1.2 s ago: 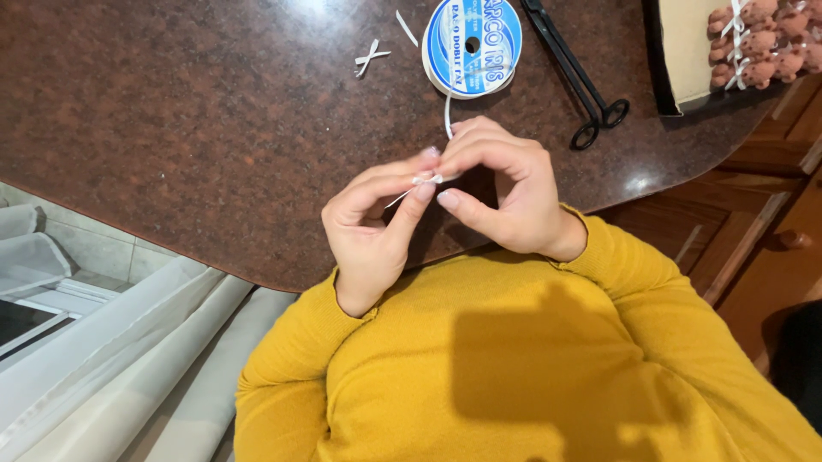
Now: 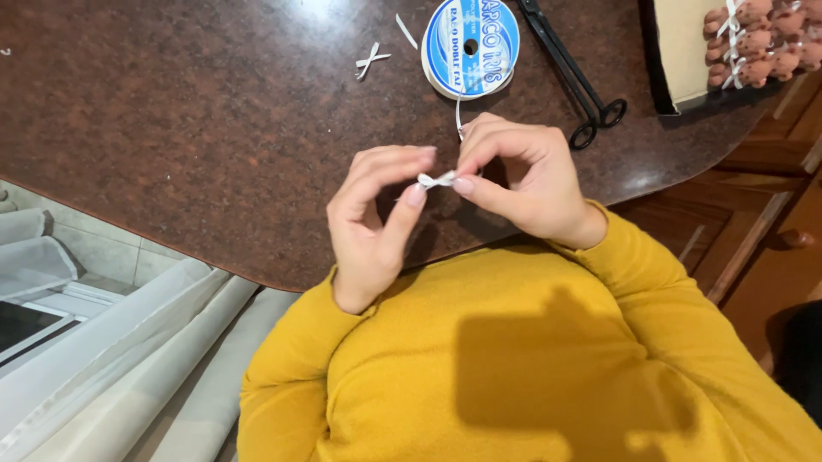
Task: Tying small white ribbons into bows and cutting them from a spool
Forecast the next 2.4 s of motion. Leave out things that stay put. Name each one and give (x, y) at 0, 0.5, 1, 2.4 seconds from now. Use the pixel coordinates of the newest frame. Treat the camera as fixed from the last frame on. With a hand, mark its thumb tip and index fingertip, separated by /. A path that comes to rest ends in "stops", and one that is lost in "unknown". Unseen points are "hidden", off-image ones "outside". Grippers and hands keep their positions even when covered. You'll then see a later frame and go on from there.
white ribbon with a small bow: (437, 181) (451, 189) (439, 178) (411, 164)
black scissors: (566, 68) (566, 68) (566, 68) (607, 159)
left hand: (422, 183)/(430, 166) (454, 200)/(450, 196) (440, 185)/(436, 184) (412, 167)/(407, 165)
right hand: (449, 183)/(459, 182) (454, 187)/(470, 184) (454, 193)/(469, 183) (635, 221)/(639, 174)

